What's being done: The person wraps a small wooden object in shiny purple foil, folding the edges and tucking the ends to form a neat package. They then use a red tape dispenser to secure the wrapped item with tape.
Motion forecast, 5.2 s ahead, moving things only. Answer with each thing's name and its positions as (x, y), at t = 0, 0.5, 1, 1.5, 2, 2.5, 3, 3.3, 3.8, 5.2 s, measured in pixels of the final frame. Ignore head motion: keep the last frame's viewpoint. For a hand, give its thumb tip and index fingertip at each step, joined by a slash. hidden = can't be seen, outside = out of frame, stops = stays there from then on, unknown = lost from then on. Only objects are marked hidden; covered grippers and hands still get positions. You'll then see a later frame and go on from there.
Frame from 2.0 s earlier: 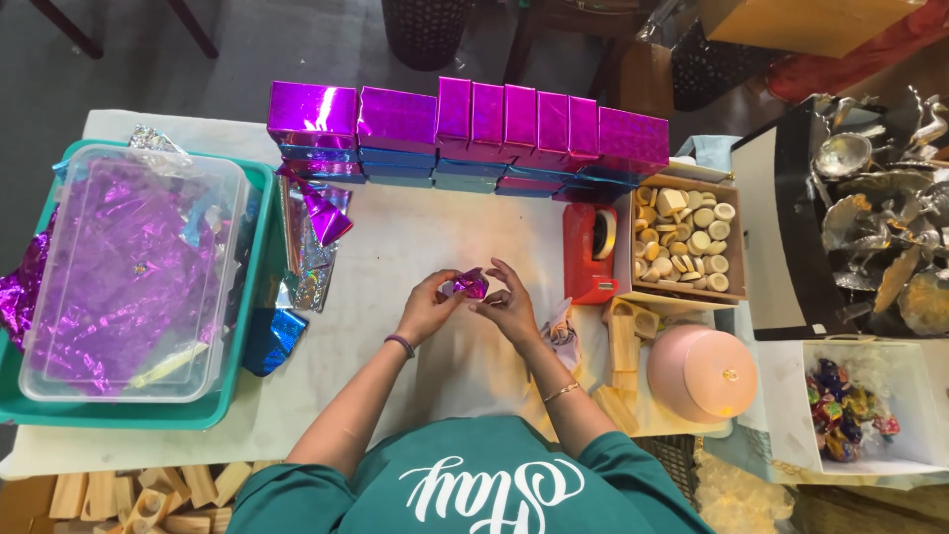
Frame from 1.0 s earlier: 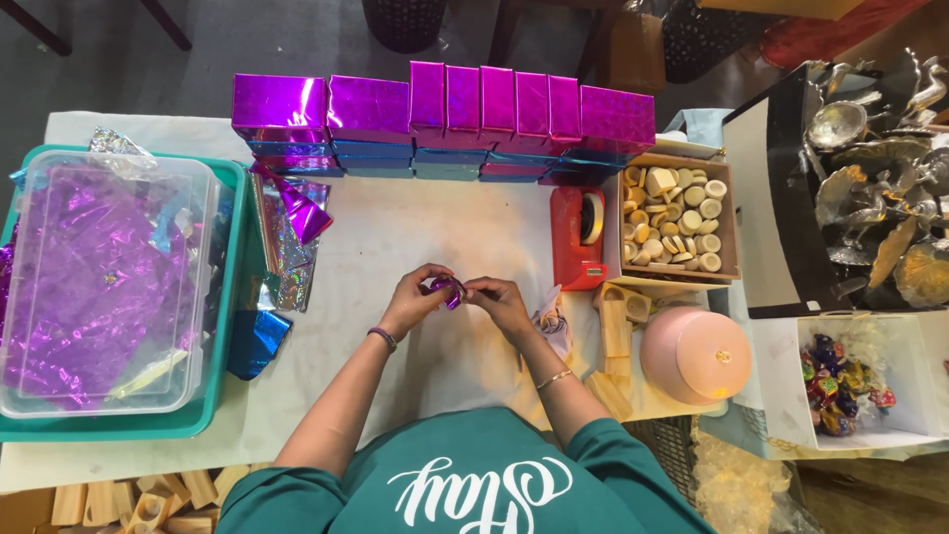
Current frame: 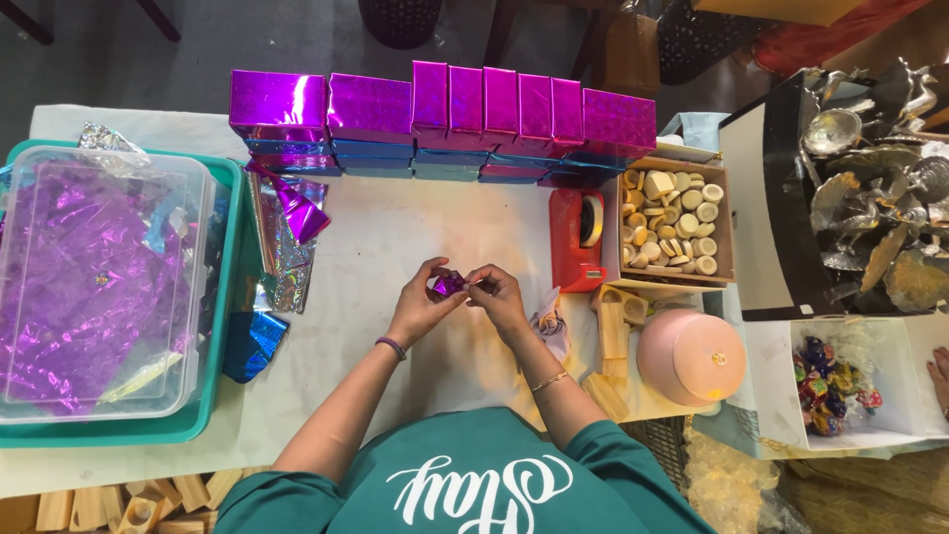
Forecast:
left hand: (464, 295)/(448, 260) (451, 279)/(445, 262) (453, 280)/(452, 277) (452, 275)/(454, 271) (453, 279)/(455, 275) (448, 282)/(450, 276) (459, 283)/(452, 272) (444, 276)/(447, 271) (444, 271)/(453, 269) (428, 277)/(424, 254)

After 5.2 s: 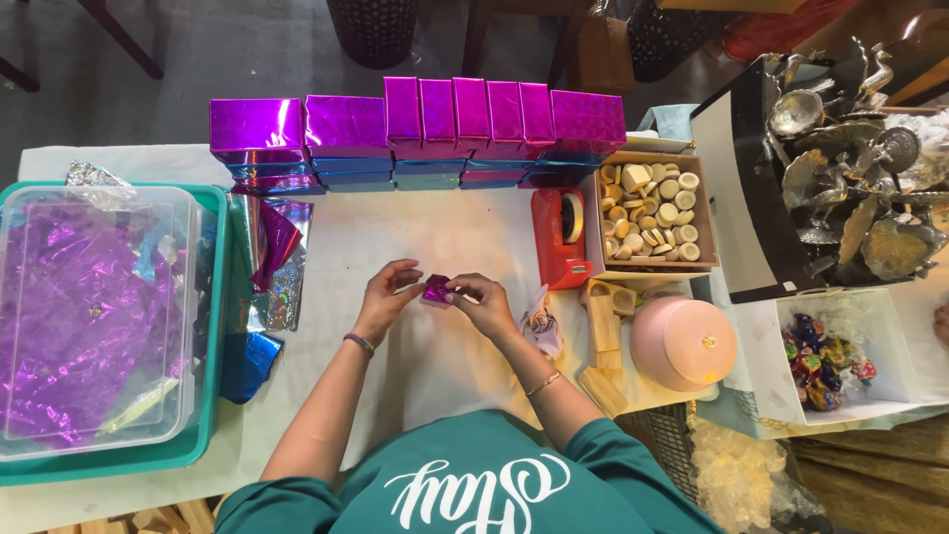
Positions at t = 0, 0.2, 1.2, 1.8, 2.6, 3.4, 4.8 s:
small box wrapped in purple foil: (437, 291) (439, 291) (438, 293) (437, 286) (440, 294) (425, 268) (447, 293)
left hand: (419, 285)/(413, 263) (430, 289)/(431, 273) (432, 306)/(439, 300) (433, 303)/(442, 293) (435, 305)/(439, 285) (441, 295)/(435, 272) (452, 300)/(444, 271)
right hand: (449, 295)/(448, 286) (450, 297)/(448, 286) (450, 296)/(448, 283) (448, 302)/(442, 281) (454, 307)/(447, 300) (502, 305)/(502, 287) (453, 310)/(459, 279)

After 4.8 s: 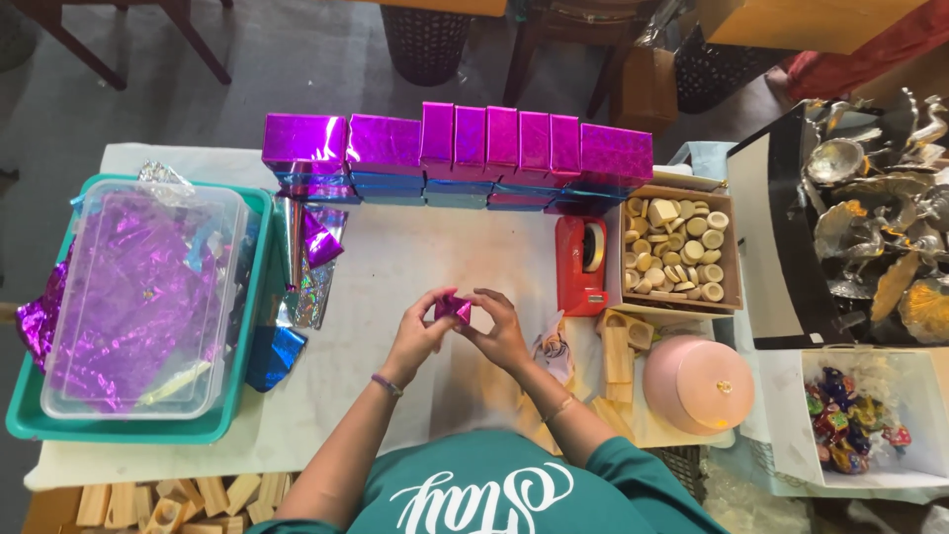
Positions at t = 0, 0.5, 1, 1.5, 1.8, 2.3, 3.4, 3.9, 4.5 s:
left hand: (456, 316)/(452, 287) (442, 303)/(446, 298) (447, 302)/(447, 293) (445, 300)/(446, 292) (444, 300)/(446, 296) (442, 302)/(440, 281) (438, 295)/(442, 292) (404, 294)/(428, 280) (435, 307)/(441, 295)
right hand: (457, 325)/(466, 296) (455, 320)/(458, 290) (467, 282)/(473, 263) (477, 285)/(474, 272) (465, 302)/(458, 293) (459, 304)/(458, 296) (445, 301)/(450, 301) (446, 298)/(450, 297) (448, 302)/(452, 293)

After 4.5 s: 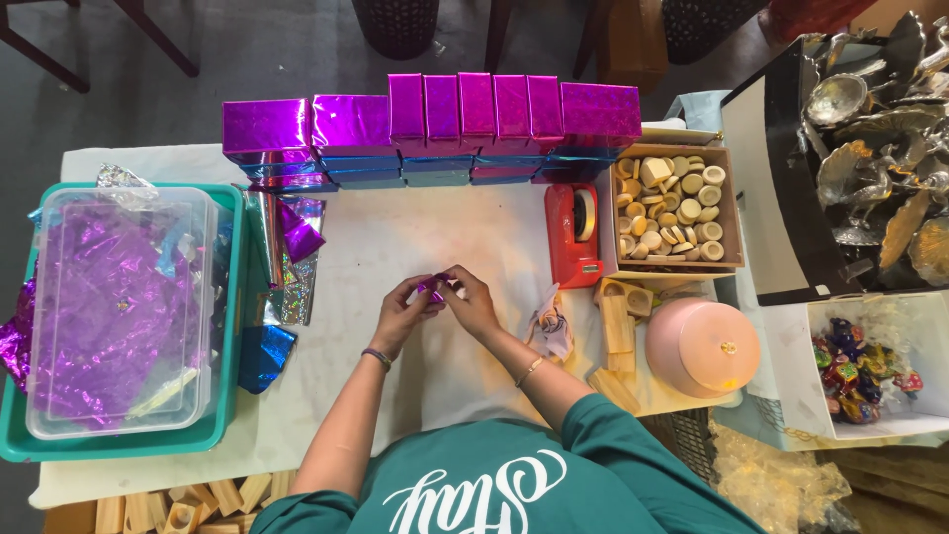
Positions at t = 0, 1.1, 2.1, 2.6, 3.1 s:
right hand: (439, 285)/(443, 276) (458, 289)/(451, 272) (446, 289)/(463, 267) (468, 262)/(470, 249) (453, 284)/(443, 265)

